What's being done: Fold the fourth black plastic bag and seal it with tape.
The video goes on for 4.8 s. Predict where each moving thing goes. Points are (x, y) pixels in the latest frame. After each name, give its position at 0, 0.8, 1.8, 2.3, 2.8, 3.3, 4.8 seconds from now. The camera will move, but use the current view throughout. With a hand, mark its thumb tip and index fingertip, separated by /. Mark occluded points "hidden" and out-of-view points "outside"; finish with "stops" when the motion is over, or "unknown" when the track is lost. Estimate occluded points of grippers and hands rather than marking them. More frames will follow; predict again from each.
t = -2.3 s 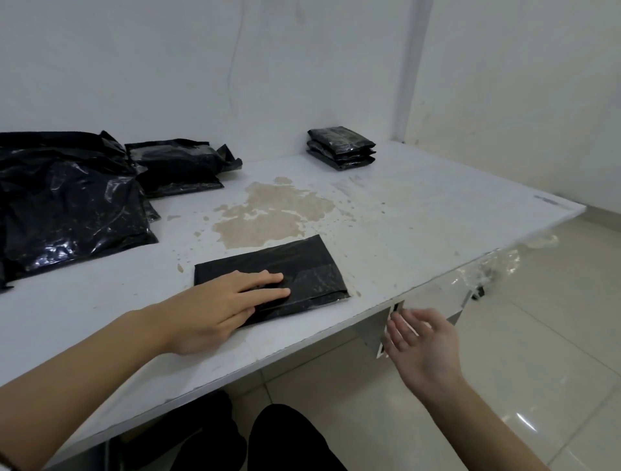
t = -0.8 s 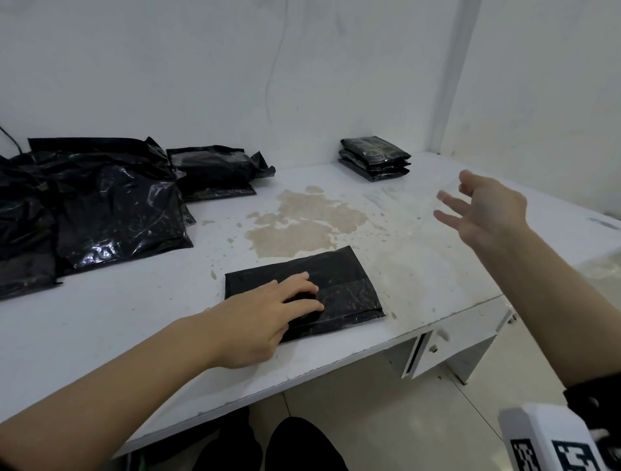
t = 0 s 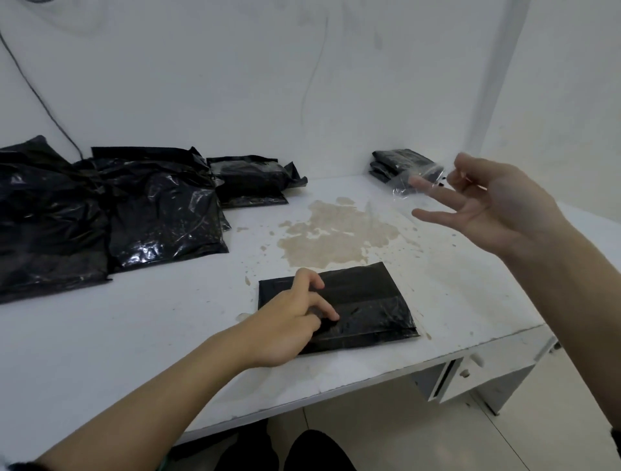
clear tape strip: (415, 182) (381, 220) (339, 298) (327, 313) (332, 330) (334, 330) (332, 319)
left hand: (318, 314)/(330, 291) (290, 279)/(318, 292) (273, 285)/(283, 296) (254, 310)/(245, 329) (262, 332)/(258, 344) (267, 334)/(262, 330) (325, 328)/(267, 335)
right hand: (448, 161)/(455, 167) (409, 187)/(420, 194) (415, 287)/(412, 290) (405, 296)/(407, 312) (401, 313)/(406, 319) (398, 332)/(413, 305) (336, 321)/(384, 307)

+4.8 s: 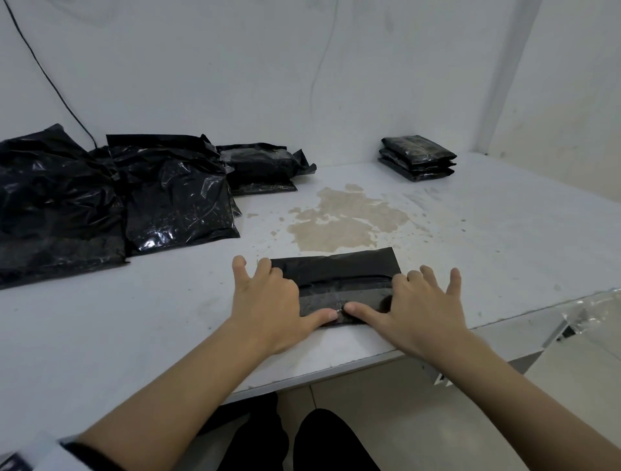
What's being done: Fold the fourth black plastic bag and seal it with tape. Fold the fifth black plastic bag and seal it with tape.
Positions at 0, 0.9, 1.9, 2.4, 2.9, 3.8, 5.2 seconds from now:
folded black plastic bag: (338, 286) (335, 289) (352, 281) hidden hidden hidden (419, 128)
left hand: (336, 307)/(279, 314) (299, 291)/(273, 299) (304, 301)/(301, 276) unknown
right hand: (347, 301)/(393, 290) (366, 289)/(397, 297) (393, 283)/(396, 283) unknown

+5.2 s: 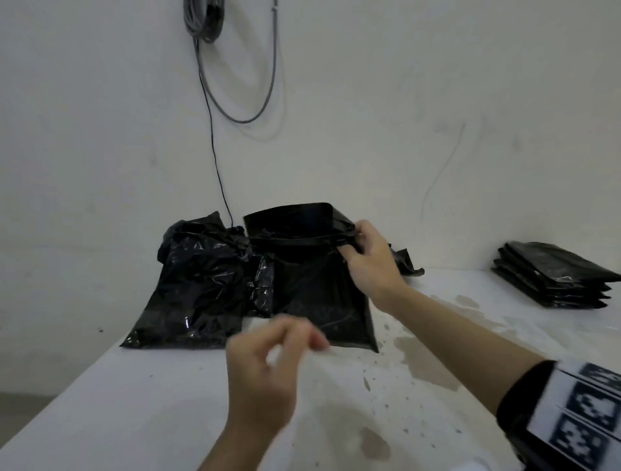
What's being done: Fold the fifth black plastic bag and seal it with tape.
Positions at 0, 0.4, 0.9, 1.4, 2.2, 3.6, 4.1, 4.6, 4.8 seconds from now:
black plastic bag: hidden (428, 362) (490, 388) (486, 385) (480, 382) (479, 376) stops

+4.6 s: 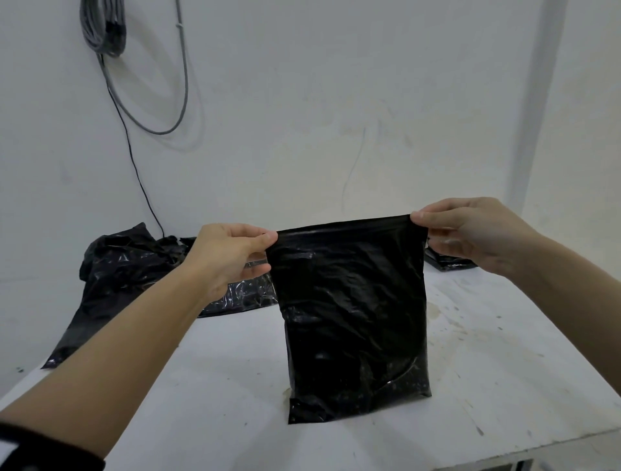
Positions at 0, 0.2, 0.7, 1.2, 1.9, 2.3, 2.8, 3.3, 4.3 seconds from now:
black plastic bag: (354, 319) (356, 320) (355, 319) (346, 329) (345, 335) (345, 336) (344, 343) (348, 350) (351, 360)
left hand: (274, 236)/(273, 239) (280, 247)/(278, 246) (283, 239)/(288, 243) (285, 263)/(289, 264) (292, 276)/(294, 277) (287, 279)/(289, 279) (288, 294)/(299, 288) (299, 329)/(294, 334) (323, 355)/(316, 331)
right hand: (410, 219)/(417, 217) (413, 219)/(417, 217) (407, 225)/(408, 229) (377, 256)/(383, 258) (372, 274)/(374, 278) (373, 271)/(377, 275) (387, 291)/(379, 288) (390, 319)/(396, 318) (388, 357)/(356, 314)

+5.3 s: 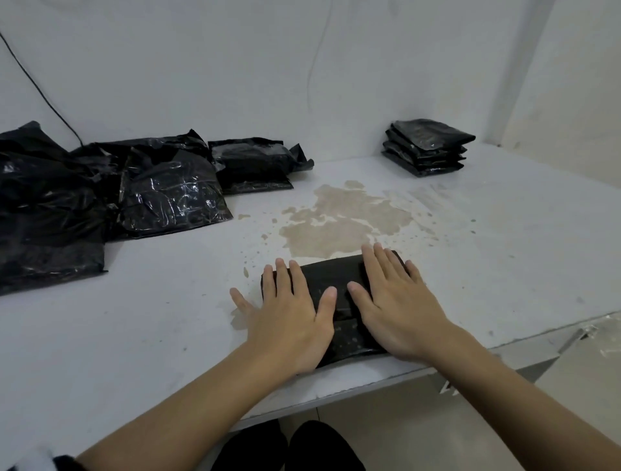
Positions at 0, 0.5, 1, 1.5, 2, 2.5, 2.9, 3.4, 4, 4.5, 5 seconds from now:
black plastic bag: (340, 306) (350, 311) (354, 308) (367, 310) (363, 309) (377, 311) stops
clear tape strip: hidden hidden hidden hidden (616, 327) (602, 342) outside (601, 231) (503, 135) (398, 139) (367, 160)
left hand: (330, 288)/(293, 258) (337, 289)/(302, 257) (340, 293)/(287, 260) (354, 306)/(377, 276) (382, 326)/(410, 298) (389, 338)/(416, 301) (389, 338)/(416, 302) (391, 339)/(419, 301) (396, 331)/(422, 286) (315, 238)/(322, 250) (322, 245)/(340, 265)
right hand: (353, 279)/(366, 242) (366, 276)/(378, 243) (382, 273)/(394, 244) (398, 273)/(388, 247) (412, 271)/(403, 245) (557, 334)/(563, 347) (607, 328)/(602, 335) (611, 208)/outside (527, 87)/(530, 96) (451, 76)/(455, 87) (413, 95)/(419, 104)

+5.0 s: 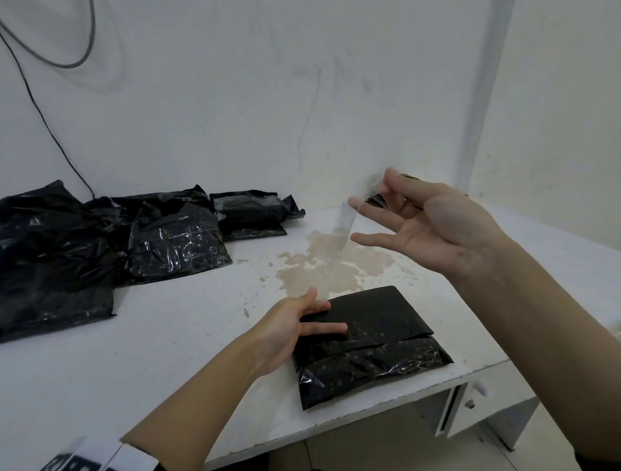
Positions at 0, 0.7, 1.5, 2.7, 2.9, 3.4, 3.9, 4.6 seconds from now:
black plastic bag: (367, 344) (367, 344) (367, 344) (350, 344) (350, 338) stops
clear tape strip: (349, 221) (369, 301) (356, 336) (351, 350) (350, 345) (350, 344) (359, 345) (353, 346)
left hand: (316, 285)/(332, 303) (302, 306)/(322, 308) (298, 352)/(292, 370) (309, 378)/(290, 351) (287, 348)/(299, 339) (329, 328)/(287, 331) (331, 322)/(293, 345) (317, 321)/(291, 339)
right hand: (381, 174)/(385, 181) (435, 287)/(432, 292) (423, 314)/(428, 324) (429, 345)/(427, 349) (414, 349)/(421, 362) (360, 326)/(405, 334) (399, 321)/(408, 347) (393, 326)/(416, 357)

